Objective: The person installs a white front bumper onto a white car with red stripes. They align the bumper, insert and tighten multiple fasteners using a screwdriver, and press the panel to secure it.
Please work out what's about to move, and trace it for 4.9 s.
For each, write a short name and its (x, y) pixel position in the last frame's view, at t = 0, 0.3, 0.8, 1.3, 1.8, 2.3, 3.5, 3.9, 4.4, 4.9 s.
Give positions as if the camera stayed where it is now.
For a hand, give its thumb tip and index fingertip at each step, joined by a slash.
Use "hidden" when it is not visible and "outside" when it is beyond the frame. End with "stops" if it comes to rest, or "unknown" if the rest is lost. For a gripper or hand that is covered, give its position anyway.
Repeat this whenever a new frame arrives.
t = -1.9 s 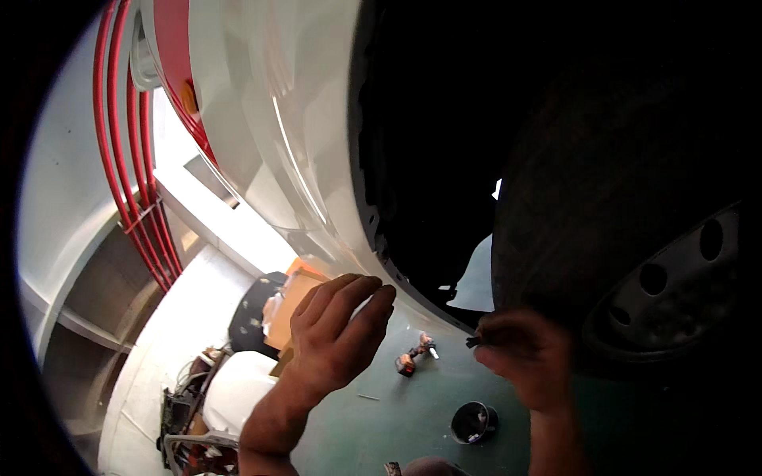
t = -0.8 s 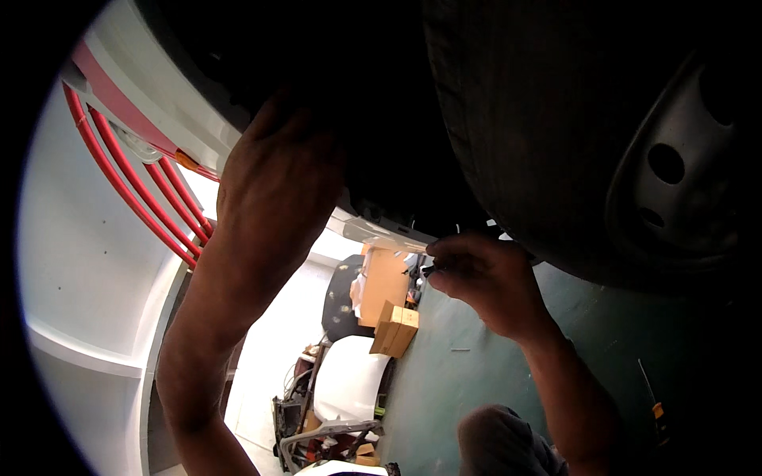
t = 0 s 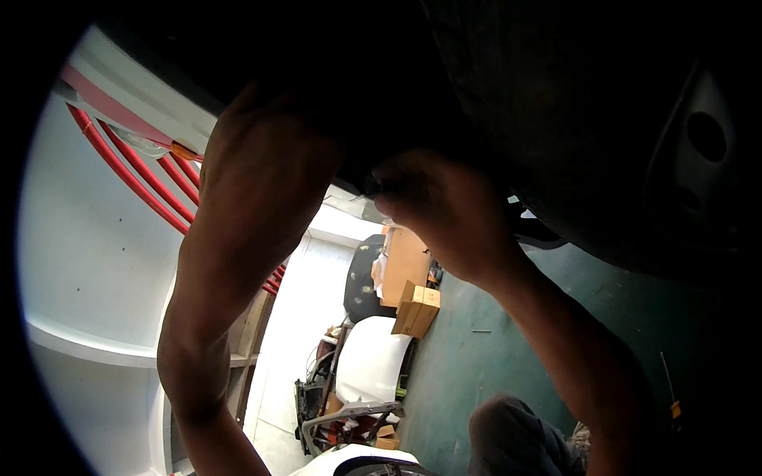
small black plastic clip: (371, 187) (370, 168) (359, 177) hidden hidden hidden hidden hidden hidden hidden
left hand: (312, 165)/(336, 136) (317, 169)/(342, 146) (331, 172)/(351, 156) (323, 167)/(344, 132) (312, 155)/(337, 128) (314, 152)/(348, 99) (315, 162)/(359, 100) (319, 165)/(364, 102) (329, 170)/(366, 110) (331, 176)/(360, 120)
right hand: (388, 197)/(381, 180) (383, 177)/(375, 159) (367, 182)/(363, 176) (353, 183)/(350, 178) (339, 167)/(344, 167) (335, 169)/(342, 157) (355, 183)/(345, 170) (359, 183)/(352, 171) (376, 183)/(370, 165) (378, 180)/(372, 163)

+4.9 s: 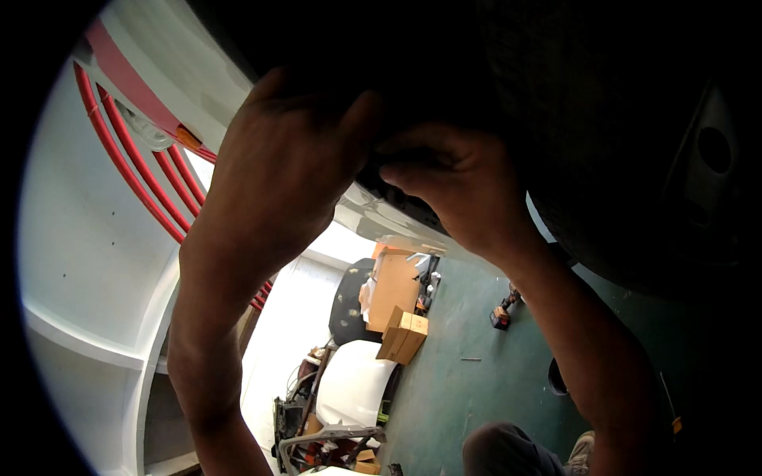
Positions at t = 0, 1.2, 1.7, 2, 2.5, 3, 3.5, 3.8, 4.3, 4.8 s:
left hand: (337, 164)/(377, 103) (327, 153)/(367, 111) (325, 147)/(364, 106) (327, 148)/(367, 104) (335, 146)/(380, 93) (334, 150)/(385, 89) (336, 147)/(389, 84) (340, 146)/(391, 77) (344, 145)/(397, 81) (357, 149)/(407, 85)
right hand: (388, 169)/(383, 153) (366, 177)/(357, 164) (365, 173)/(361, 157) (367, 173)/(363, 156) (379, 180)/(380, 172) (373, 178)/(376, 168) (371, 176)/(368, 160) (367, 175)/(368, 169) (365, 178)/(374, 172) (404, 180)/(390, 161)

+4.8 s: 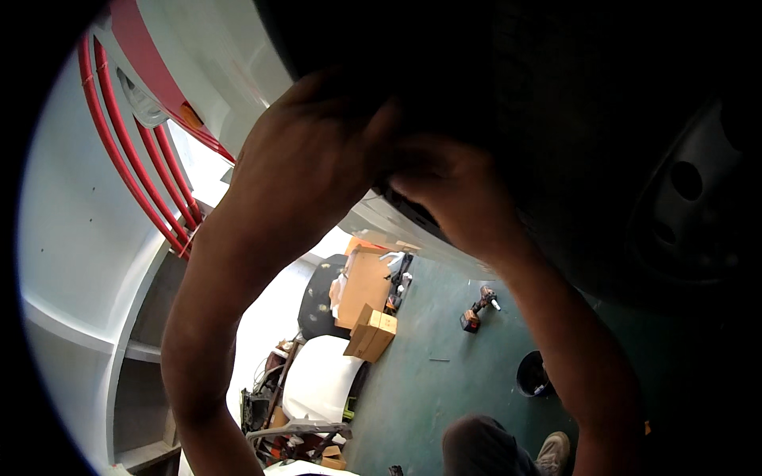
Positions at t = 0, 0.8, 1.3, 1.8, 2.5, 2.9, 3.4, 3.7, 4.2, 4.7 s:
small black plastic clip: hidden hidden hidden hidden hidden hidden hidden hidden (495, 369) (468, 339)
left hand: (358, 145)/(406, 98) (349, 135)/(389, 113) (332, 135)/(364, 110) (330, 137)/(367, 105) (503, 410)/(503, 401) (533, 431)/(534, 424) (527, 438)/(529, 434) (527, 437)/(529, 433) (489, 387)/(489, 377) (468, 343)/(466, 338)
right hand: (393, 175)/(383, 158) (368, 168)/(369, 167) (348, 160)/(347, 151) (348, 144)/(347, 134) (514, 303)/(518, 299) (537, 358)/(539, 354) (536, 372)/(535, 371) (531, 377)/(533, 376) (497, 370)/(498, 363) (472, 343)/(467, 329)

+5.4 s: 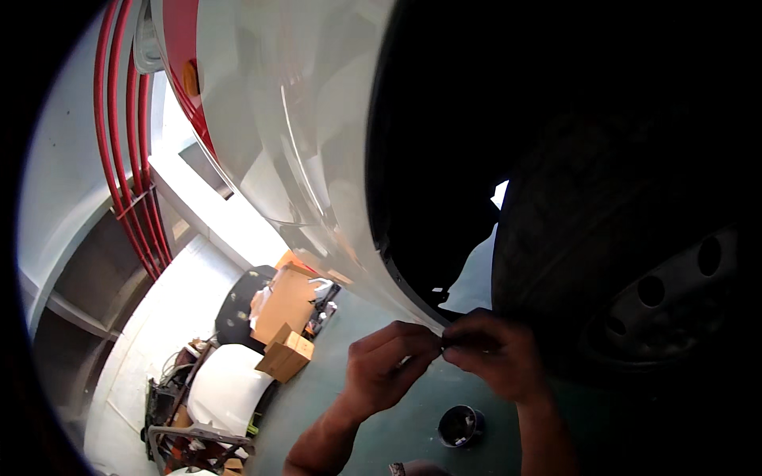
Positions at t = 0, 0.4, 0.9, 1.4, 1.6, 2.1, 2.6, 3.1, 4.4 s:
small black plastic clip: (443, 345) (430, 325) (463, 276) (526, 251) (517, 226) (446, 92) (423, 83) (426, 91) (448, 78)
left hand: (432, 354)/(434, 344) (421, 339)/(420, 322) (415, 140)/(309, 47) (418, 66)/outside (400, 79)/outside (415, 79)/outside (399, 76)/(305, 4) (393, 73)/(304, 7) (399, 73)/outside
right hand: (449, 355)/(448, 336) (436, 328)/(435, 312) (476, 288)/(483, 252) (531, 274)/(539, 226) (527, 251)/(536, 200) (455, 111)/(456, 78) (440, 101)/(443, 75) (442, 103)/(441, 85) (460, 93)/(460, 64)

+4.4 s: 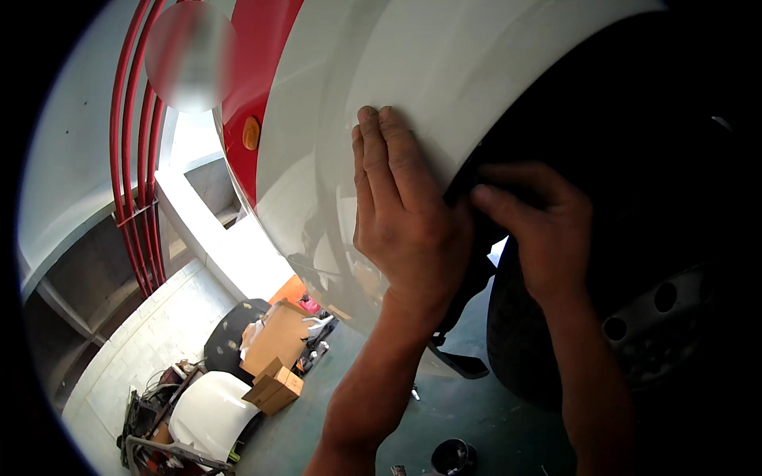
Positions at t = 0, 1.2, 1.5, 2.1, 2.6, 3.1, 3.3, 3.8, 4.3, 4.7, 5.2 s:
small black plastic clip: (476, 181) (471, 180) (476, 190) (479, 182) (477, 180) (479, 178) (477, 176) (471, 191) (474, 195) (471, 203) (468, 207)
left hand: (442, 171)/(387, 107) (443, 168)/(392, 113) (439, 168)/(390, 112) (440, 161)/(393, 99) (442, 157)/(391, 96) (444, 160)/(391, 92) (443, 160)/(389, 92) (436, 249)/(468, 221) (413, 193)/(463, 157) unknown
right hand: (484, 193)/(485, 171) (471, 192)/(484, 179) (479, 206)/(485, 185) (480, 197)/(489, 181) (481, 195)/(488, 177) (483, 193)/(489, 176) (481, 192)/(489, 176) (481, 208)/(486, 190) (483, 212)/(489, 193) (482, 214)/(485, 200) (476, 218)/(475, 210)

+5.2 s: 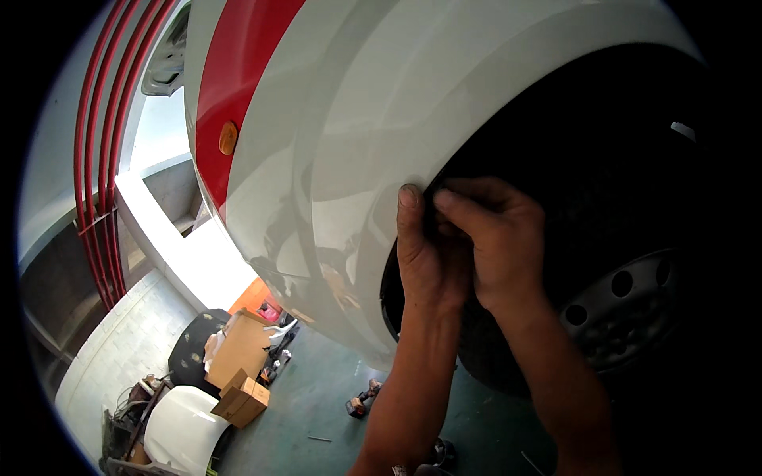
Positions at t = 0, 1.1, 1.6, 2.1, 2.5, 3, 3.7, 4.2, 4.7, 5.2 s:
yellow and black screwdriver: (531, 463) (531, 463) (531, 463) outside outside outside (540, 399) (541, 380) (544, 387) (548, 382)
small black plastic clip: (437, 187) (434, 207) hidden hidden hidden hidden hidden hidden hidden hidden
left hand: (391, 195)/(432, 169) (395, 203)/(433, 203) (401, 384)/(418, 358) (435, 441)/(447, 430) (411, 435)/(404, 425) (357, 404)/(391, 396) (329, 457)/(334, 454) (328, 453)/(332, 451) (322, 451)/(327, 452) (316, 447)/(321, 448)
right hand: (445, 195)/(443, 189) (443, 207)/(433, 213) (497, 453)/(503, 449) outside outside outside/(588, 475) (555, 405)/(524, 388) (565, 382)/(534, 377) (558, 386)/(535, 377) (545, 368)/(532, 360)

